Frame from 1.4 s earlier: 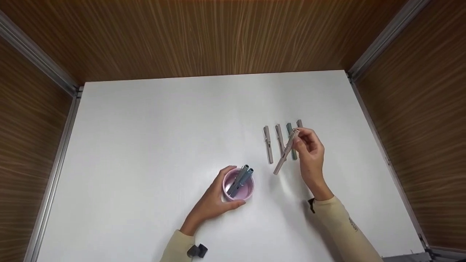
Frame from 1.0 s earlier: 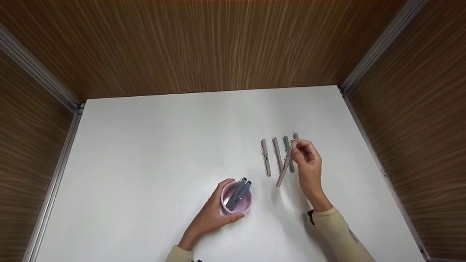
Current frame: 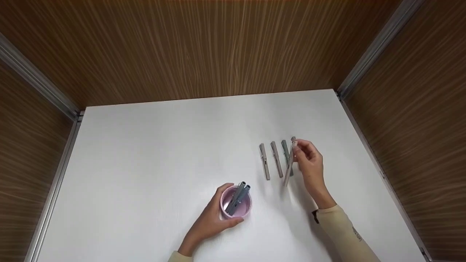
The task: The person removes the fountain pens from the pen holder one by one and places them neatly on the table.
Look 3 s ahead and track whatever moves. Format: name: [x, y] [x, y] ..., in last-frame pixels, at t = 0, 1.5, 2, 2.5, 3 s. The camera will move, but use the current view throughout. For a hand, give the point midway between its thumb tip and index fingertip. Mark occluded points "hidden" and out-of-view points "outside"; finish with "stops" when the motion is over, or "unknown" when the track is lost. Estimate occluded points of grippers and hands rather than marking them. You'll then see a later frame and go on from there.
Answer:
pinkish beige fountain pen: [290, 164] [302, 160] [307, 156] [310, 153] [310, 152]
right hand: [298, 143] [306, 139] [310, 136] stops

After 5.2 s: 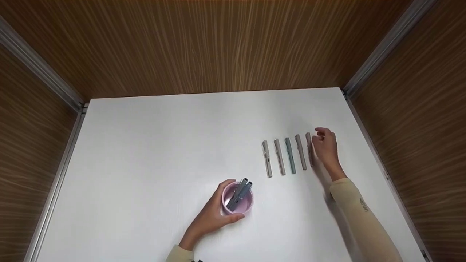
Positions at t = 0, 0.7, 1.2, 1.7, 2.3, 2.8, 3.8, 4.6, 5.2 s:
blue fountain pen: [241, 196] [241, 196] [241, 196] [241, 196] [242, 197] [242, 197] [254, 190] [270, 174] [289, 161]
right hand: [318, 131] [301, 141] [276, 158] [255, 175] [252, 183] [254, 186] [265, 173] [283, 156] [299, 142]

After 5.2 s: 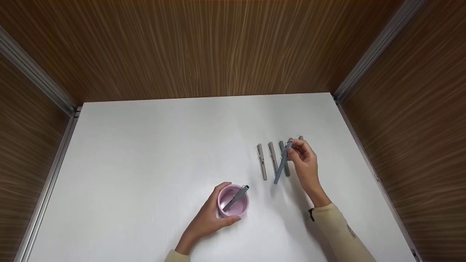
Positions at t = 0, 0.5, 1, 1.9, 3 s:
blue fountain pen: [282, 163] [293, 158] [305, 152] [315, 151] [316, 150]
right hand: [293, 144] [301, 139] [309, 133] [314, 134] [322, 134]

